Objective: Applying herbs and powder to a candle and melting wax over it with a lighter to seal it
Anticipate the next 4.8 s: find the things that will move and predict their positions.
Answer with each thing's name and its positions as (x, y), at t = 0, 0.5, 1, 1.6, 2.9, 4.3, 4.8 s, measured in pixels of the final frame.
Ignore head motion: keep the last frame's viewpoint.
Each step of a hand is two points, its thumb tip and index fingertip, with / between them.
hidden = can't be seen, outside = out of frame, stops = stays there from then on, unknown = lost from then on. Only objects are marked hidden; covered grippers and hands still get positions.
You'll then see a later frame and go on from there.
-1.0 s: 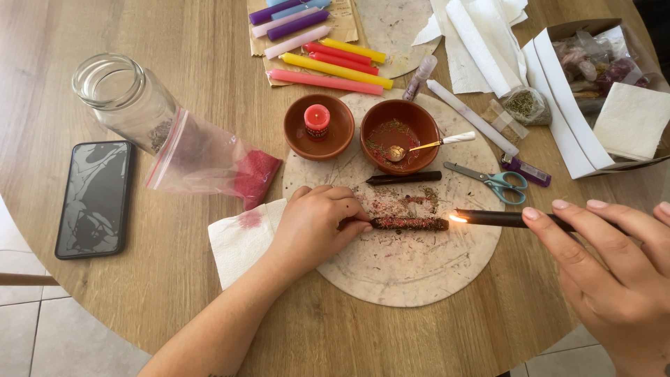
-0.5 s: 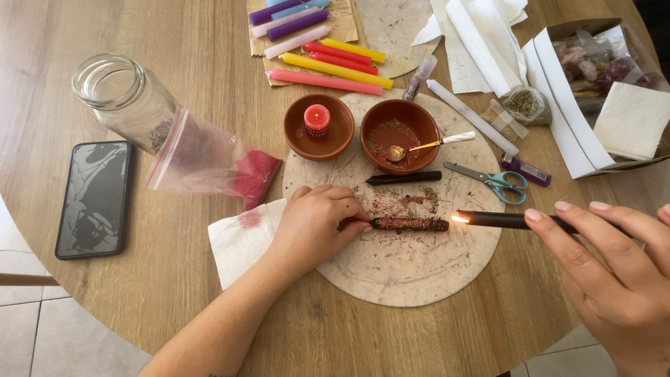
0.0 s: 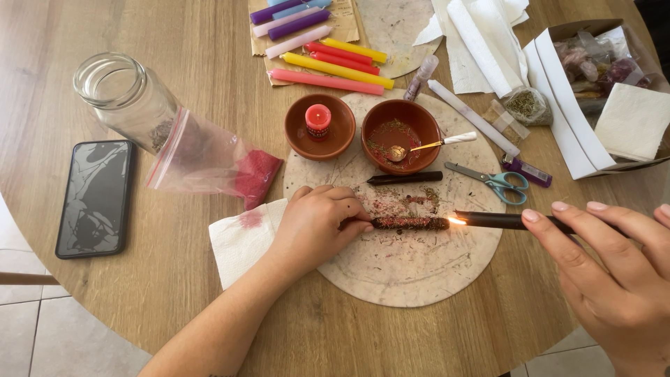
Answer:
right hand: (582, 228)/(532, 214) (578, 226)/(531, 213) (584, 226)/(531, 213) (583, 229)/(533, 213) (574, 227)/(526, 213) (562, 226)/(522, 209) (563, 225)/(521, 211)

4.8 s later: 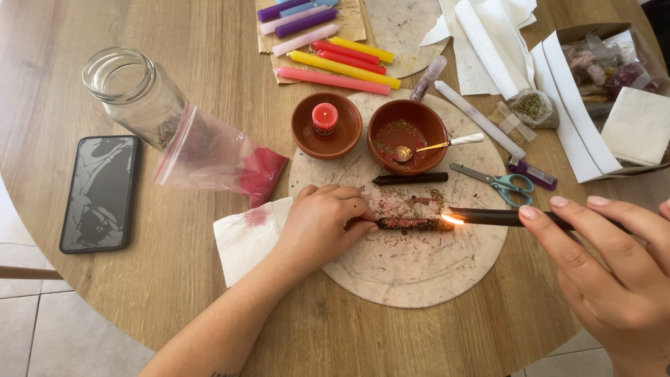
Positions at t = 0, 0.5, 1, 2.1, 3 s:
right hand: (570, 227)/(528, 212) (584, 226)/(532, 212) (597, 224)/(541, 210) (584, 219)/(536, 211) (567, 228)/(526, 210)

